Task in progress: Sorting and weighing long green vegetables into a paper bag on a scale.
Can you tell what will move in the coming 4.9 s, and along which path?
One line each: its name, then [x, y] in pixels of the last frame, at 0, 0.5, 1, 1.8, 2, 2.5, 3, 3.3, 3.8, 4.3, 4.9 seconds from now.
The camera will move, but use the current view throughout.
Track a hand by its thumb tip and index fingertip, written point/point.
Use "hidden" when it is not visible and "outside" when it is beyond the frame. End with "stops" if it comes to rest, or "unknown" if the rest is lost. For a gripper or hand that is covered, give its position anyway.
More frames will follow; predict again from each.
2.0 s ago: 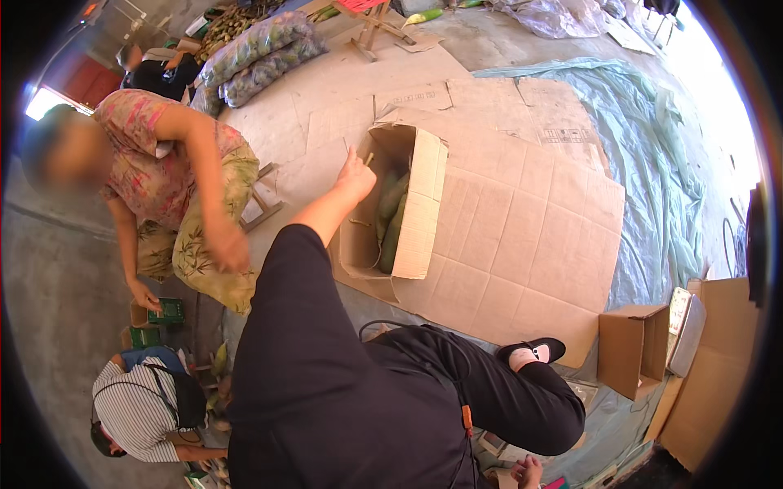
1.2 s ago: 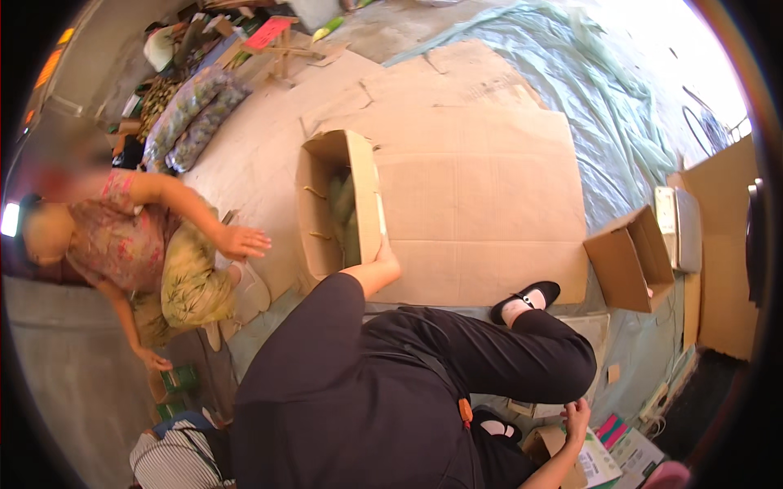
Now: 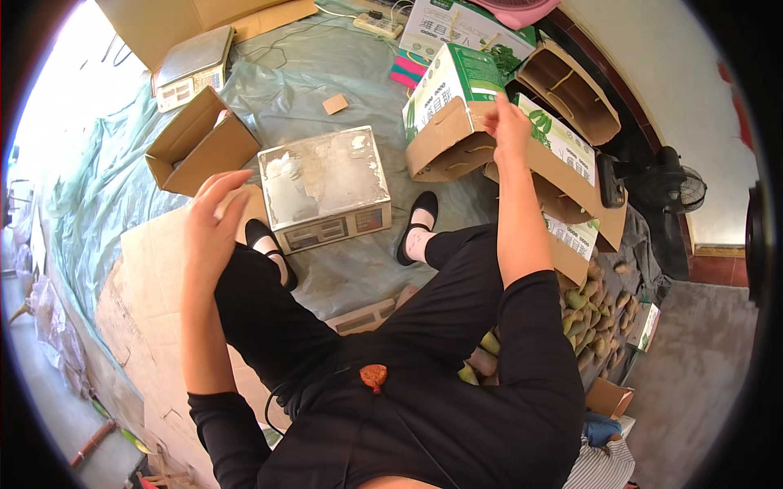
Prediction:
green and white cardboard carton with rope handles: [450, 110] [452, 110] [439, 99] [317, 143] [314, 155] [306, 161] [317, 159] [304, 158] [299, 161] [313, 159] [320, 162]
long green radish: hidden hidden hidden hidden hidden hidden hidden hidden hidden [489, 289] [403, 127]
left hand: [244, 195]/[245, 175] [304, 194]/[306, 180] [299, 161]/[283, 128] [287, 182]/[277, 152] [292, 218]/[293, 186] [288, 207]/[294, 196] [305, 212]/[311, 200] [295, 213]/[301, 199] [292, 217]/[293, 206] [294, 214]/[300, 205] [307, 214]/[310, 202]
right hand: [501, 94]/[492, 109] [491, 112]/[483, 119] [444, 70]/[432, 67] [351, 178]/[342, 171] [343, 189]/[340, 173] [442, 131]/[436, 107] [447, 288]/[448, 287] [418, 319]/[421, 312] [425, 307]/[422, 300] [456, 273]/[464, 261] [408, 133]/[404, 108]

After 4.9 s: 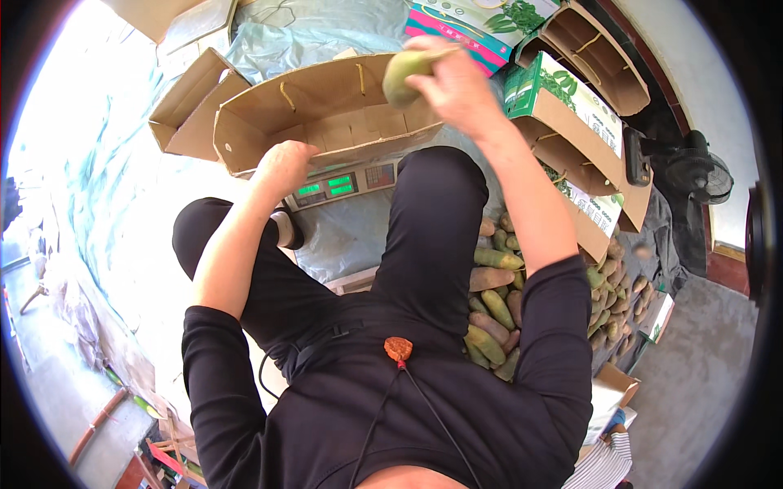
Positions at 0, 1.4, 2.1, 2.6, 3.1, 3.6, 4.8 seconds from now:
long green radish: [410, 73] hidden [353, 146] stops
thick pinkish-brown radish: [489, 279] [478, 277] [480, 259] [511, 99] [419, 107] [360, 119] [360, 119]
short pinkish-brown radish: [486, 226] [486, 226] [486, 226] [486, 226] [486, 226] [486, 226] [493, 171]
right hand: [413, 79]/[409, 51] [506, 269]/[516, 273] [489, 256]/[504, 248] [536, 114]/[560, 91] [384, 114]/[369, 87] [489, 203]/[492, 193] [484, 184]/[501, 161]

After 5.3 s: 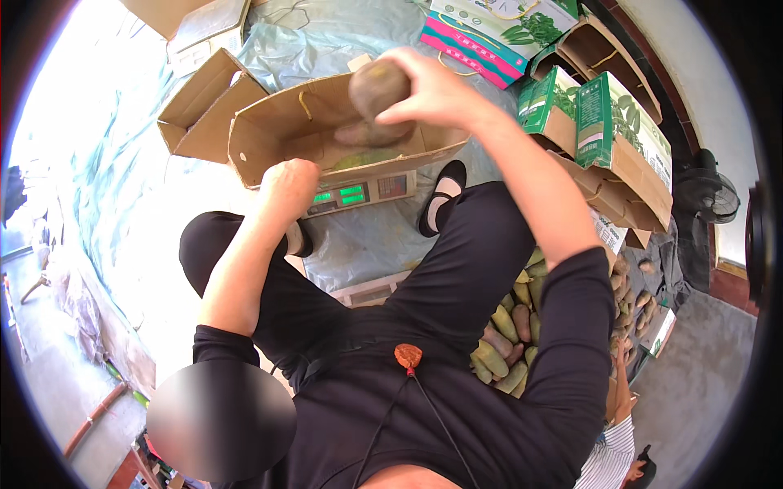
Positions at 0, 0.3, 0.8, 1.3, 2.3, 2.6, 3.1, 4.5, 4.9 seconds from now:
short pinkish-brown radish: [379, 88] [309, 144] [318, 139] stops
yellowish-green radish: [501, 265] [501, 265] [501, 265] [501, 265] [496, 268] [505, 259] [551, 192] [366, 137] [366, 137]
left hand: [312, 184]/[306, 182] [312, 184]/[308, 183] [306, 180]/[304, 176] [311, 179]/[313, 169] [299, 180]/[308, 176] [301, 183]/[309, 177] [306, 181]/[313, 177] [478, 385]/[484, 381] [516, 429]/[507, 429]
right hand: [387, 116]/[379, 67] [322, 168]/[321, 131] [426, 80]/[418, 50] [500, 236]/[503, 233] [513, 264]/[523, 270] [508, 252]/[522, 247] [563, 199]/[585, 186] [443, 297]/[445, 295] [466, 330]/[470, 317]

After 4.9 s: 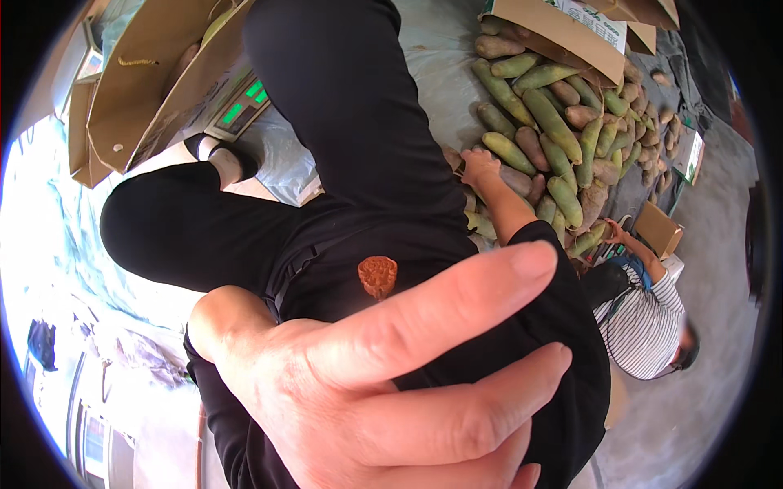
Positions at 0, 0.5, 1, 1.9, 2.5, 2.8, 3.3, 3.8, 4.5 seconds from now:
green radish with a long root: hidden hidden [461, 86] [216, 26] stops
long dark green radish: [552, 123] [552, 123] [552, 123] [552, 123] [552, 123] [552, 123] [554, 118] outside [169, 64]
left hand: [478, 415]/[467, 407] [467, 391]/[448, 392] [418, 426]/[410, 414] [211, 117]/[177, 84] unknown
right hand: [466, 174]/[466, 157] [462, 168]/[468, 168] [463, 40]/[457, 53] outside [467, 116]/[467, 117] [560, 134]/[556, 146] [569, 122]/[579, 131] [596, 40]/[598, 33] outside

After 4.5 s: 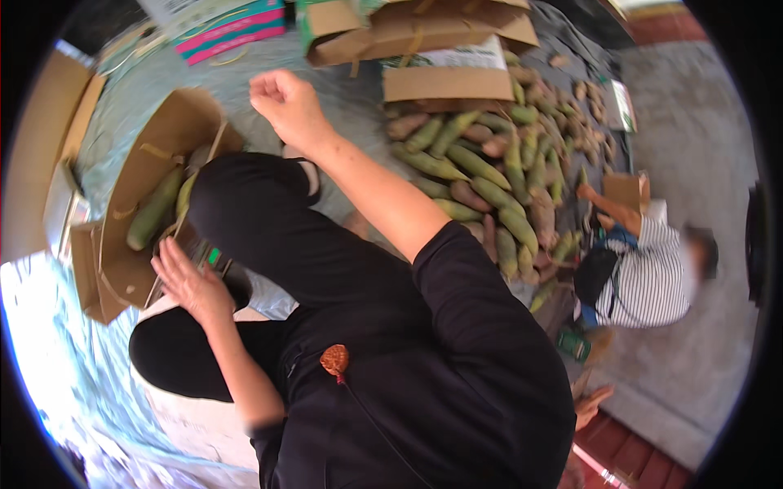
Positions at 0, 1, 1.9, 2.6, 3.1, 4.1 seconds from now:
long green radish: [517, 229] [526, 237] [343, 52] [192, 163] stops
left hand: [203, 263]/[169, 238] [200, 264]/[167, 237] [210, 258]/[177, 236] [203, 262]/[169, 236] [199, 260]/[168, 236] [137, 277]/[109, 254]
right hand: [254, 105]/[256, 90] [509, 217]/[514, 210] [400, 45]/[422, 8] [329, 148]/[333, 138] [477, 218]/[482, 210] [471, 206]/[480, 186]

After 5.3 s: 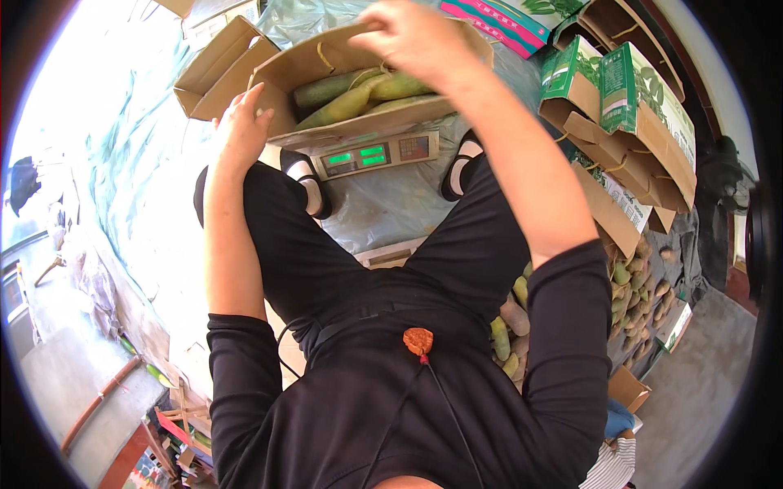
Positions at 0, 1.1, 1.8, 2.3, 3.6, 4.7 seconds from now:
green and white cardboard carton with rope handles: [361, 83] [369, 80] [371, 84] [358, 71] [272, 331] [272, 361]
long dark green radish: [330, 88] [330, 88] [333, 88] [317, 86] [253, 327] hidden
long green radish: [404, 86] [404, 86] [407, 84] [398, 77] [278, 309] hidden
medium green radish: [340, 106] [340, 106] [332, 122] hidden [271, 354] hidden
left hand: [266, 110]/[259, 84] [243, 94]/[235, 85] [268, 112]/[265, 120] [249, 105]/[251, 116] [236, 375]/[237, 376] [273, 383]/[272, 384]
right hand: [368, 47]/[377, 24] [488, 50]/[489, 50] [484, 63]/[480, 50] [485, 34]/[481, 27] [271, 295]/[271, 275] [349, 71]/[349, 52]

